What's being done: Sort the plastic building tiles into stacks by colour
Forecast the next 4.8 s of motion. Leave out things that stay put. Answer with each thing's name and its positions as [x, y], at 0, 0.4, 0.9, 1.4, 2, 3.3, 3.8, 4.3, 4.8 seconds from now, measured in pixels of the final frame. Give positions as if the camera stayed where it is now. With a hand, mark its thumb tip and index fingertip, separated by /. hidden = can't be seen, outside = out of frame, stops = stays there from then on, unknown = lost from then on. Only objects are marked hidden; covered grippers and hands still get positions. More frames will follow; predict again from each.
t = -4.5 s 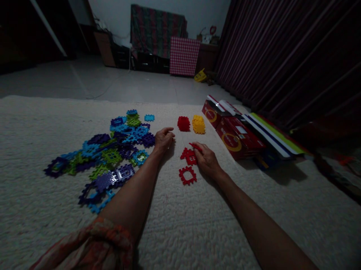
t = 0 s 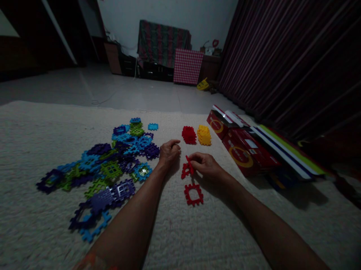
red square frame tile: [193, 194] [193, 194] [190, 193] [207, 152] [207, 153] [189, 134] stops
red triangle tile: [190, 164] [194, 155] [197, 164] [197, 164] [197, 164] [197, 164] [197, 164] [195, 163] [192, 154]
right hand: [190, 164]/[187, 163] [196, 156]/[191, 155] [195, 204]/[186, 191] [209, 150]/[202, 150] [207, 157]/[206, 152] [189, 145]/[190, 133] [195, 142]/[192, 138] [199, 166]/[199, 163] unknown

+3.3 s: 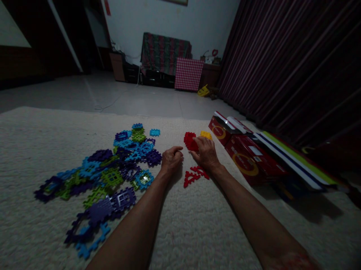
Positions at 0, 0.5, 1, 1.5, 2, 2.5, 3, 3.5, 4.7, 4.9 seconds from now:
red triangle tile: [200, 172] [200, 172] [197, 170] [195, 160] [192, 151] stops
red triangle tile: [190, 178] [190, 178] [190, 178] [190, 178] [190, 178] [190, 178] [186, 180] [190, 162] [197, 172] [194, 155]
right hand: [192, 151]/[192, 139] [198, 148]/[195, 144] [202, 173]/[202, 170] unknown

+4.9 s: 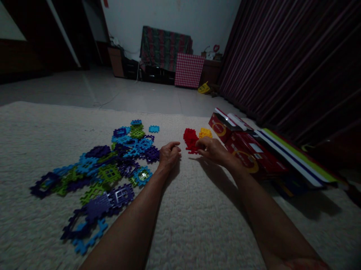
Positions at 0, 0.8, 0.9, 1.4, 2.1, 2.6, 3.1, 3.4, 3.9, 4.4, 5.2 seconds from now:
left hand: [178, 149]/[180, 144] [178, 149]/[181, 144] [178, 149]/[181, 143] [177, 150]/[181, 144] [153, 164]/[153, 158] [103, 173]/[102, 162] [115, 167]/[118, 153] [124, 156]/[128, 145] [130, 154]/[134, 145] [132, 161]/[140, 151] [125, 150]/[131, 142]
right hand: [200, 151]/[197, 151] [195, 147]/[193, 144] [194, 147]/[192, 144] [189, 170]/[181, 167] [179, 194]/[174, 182] [143, 183]/[146, 171] [139, 178]/[142, 164] [141, 179]/[141, 170] [143, 179]/[140, 173] [148, 168]/[149, 163] [132, 194]/[132, 174]

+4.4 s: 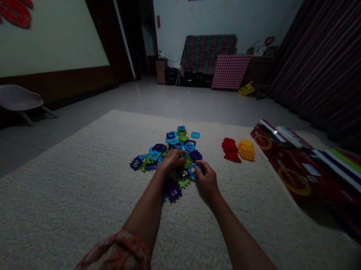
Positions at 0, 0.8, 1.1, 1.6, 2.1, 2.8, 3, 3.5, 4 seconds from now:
light blue square frame tile: [194, 173] hidden hidden [197, 187] stops
green lattice tile: [184, 181] [184, 181] [184, 181] [184, 181] [184, 181] [184, 181] [184, 181] [184, 181] [192, 173]
purple window tile: [178, 181] [178, 181] [184, 172] [185, 168] [185, 165] hidden hidden hidden hidden
purple square frame tile: hidden hidden hidden hidden hidden [196, 158] [196, 157] [197, 160] [201, 165]
left hand: [182, 159]/[186, 153] [177, 150]/[180, 145] [178, 151]/[180, 145] [178, 151]/[181, 145] [181, 152]/[184, 147] [188, 154]/[191, 149] [190, 154]/[193, 151] [185, 159]/[188, 160] [187, 169]/[191, 169]
right hand: [195, 167]/[195, 163] [183, 182]/[183, 168] [183, 184]/[180, 170] [189, 173]/[187, 164] [191, 172]/[191, 168] [198, 166]/[200, 164] [198, 166]/[199, 164] [202, 163]/[202, 161] [206, 162]/[205, 160]

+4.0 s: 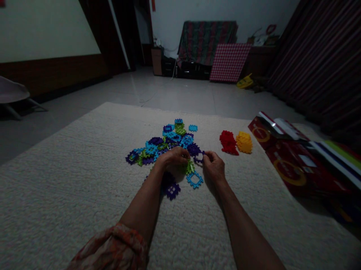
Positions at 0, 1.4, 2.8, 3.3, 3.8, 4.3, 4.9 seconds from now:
green lattice tile: [190, 167] [202, 153] [211, 157] [212, 156] stops
purple square frame tile: [199, 158] [191, 159] stops
green square tile: [180, 128] [180, 128] [183, 127] [182, 127] [181, 128] [192, 134] [210, 144]
left hand: [184, 162]/[188, 162] [194, 148]/[196, 146] [185, 128]/[183, 124] [185, 128]/[179, 125] [183, 127]/[178, 123] unknown
right hand: [204, 155]/[203, 153] [205, 152]/[206, 149] [217, 154]/[216, 153] [217, 155]/[216, 154] [205, 157]/[212, 154] [208, 160]/[211, 154] [213, 158]/[217, 148]

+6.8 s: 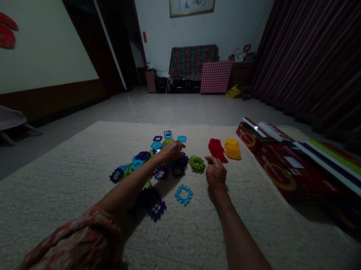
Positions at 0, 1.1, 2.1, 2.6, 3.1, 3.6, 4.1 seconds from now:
green openwork tile: [168, 141] [190, 147] [202, 163] stops
green frame tile: hidden hidden [150, 158] [162, 156] [197, 178] [197, 176] [198, 174]
left hand: [183, 154]/[185, 149] [189, 150]/[188, 146] [149, 164]/[148, 165] [158, 155]/[160, 161] [188, 167]/[188, 174] [151, 157]/[152, 154] [149, 152]/[150, 152]
right hand: [211, 167]/[205, 159] [210, 165]/[204, 159] [210, 168]/[207, 163] [216, 172]/[215, 166] [213, 171]/[211, 166] [197, 175]/[197, 168] [198, 174]/[197, 169]

